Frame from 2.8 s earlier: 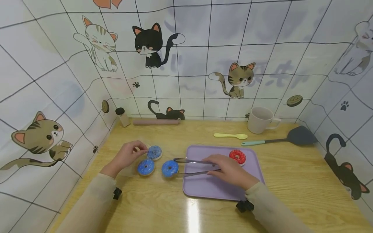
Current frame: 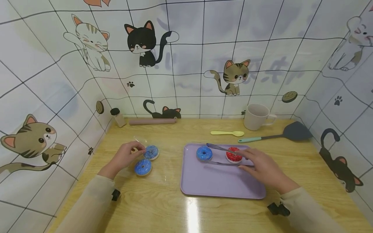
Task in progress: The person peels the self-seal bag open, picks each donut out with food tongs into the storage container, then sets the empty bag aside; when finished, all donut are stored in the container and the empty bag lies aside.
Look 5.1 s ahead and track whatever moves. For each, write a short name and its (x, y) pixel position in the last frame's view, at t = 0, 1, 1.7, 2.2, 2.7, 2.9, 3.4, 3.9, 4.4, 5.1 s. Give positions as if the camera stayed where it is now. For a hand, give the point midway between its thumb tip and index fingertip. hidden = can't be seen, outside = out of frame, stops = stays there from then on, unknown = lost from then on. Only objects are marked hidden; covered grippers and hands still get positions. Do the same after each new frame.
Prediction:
metal food tongs: (228, 157) (194, 163) (171, 167) (169, 164) (170, 165) (174, 165) (192, 165) (208, 166) (226, 169) (255, 170)
blue donut with light sprinkles: (143, 168) (143, 168) (143, 168) (143, 168) (143, 167) (148, 168) (163, 167) (177, 165) (195, 166) (221, 164)
right hand: (239, 161) (202, 164) (181, 166) (177, 165) (178, 165) (183, 165) (200, 166) (216, 168) (237, 172) (267, 172)

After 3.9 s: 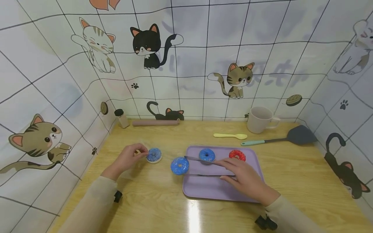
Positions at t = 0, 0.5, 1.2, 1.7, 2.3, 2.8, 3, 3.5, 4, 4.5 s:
metal food tongs: (210, 168) (229, 171) (259, 173) (274, 177) (277, 181) (266, 173) (250, 170) (215, 168) (195, 167) (184, 160)
blue donut with light sprinkles: (180, 166) (198, 168) (224, 166) (238, 174) (242, 177) stops
right hand: (219, 171) (241, 174) (271, 176) (285, 180) (288, 183) (274, 175) (258, 173) (223, 171) (202, 168) (192, 161)

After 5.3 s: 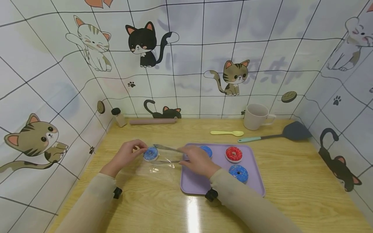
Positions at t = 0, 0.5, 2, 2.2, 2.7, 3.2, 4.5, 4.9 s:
metal food tongs: (173, 156) (172, 155) (209, 166) (217, 167) (230, 171) (235, 176) (261, 165) (277, 160)
blue donut with dark sprinkles: (150, 154) (150, 154) (181, 162) (187, 162) (199, 166) (203, 172) (205, 175) (205, 175)
left hand: (149, 150) (147, 150) (143, 151) (142, 151) (141, 152) (141, 152) (137, 155) (138, 157)
right hand: (180, 156) (179, 156) (218, 168) (226, 169) (239, 174) (244, 179) (268, 169) (284, 166)

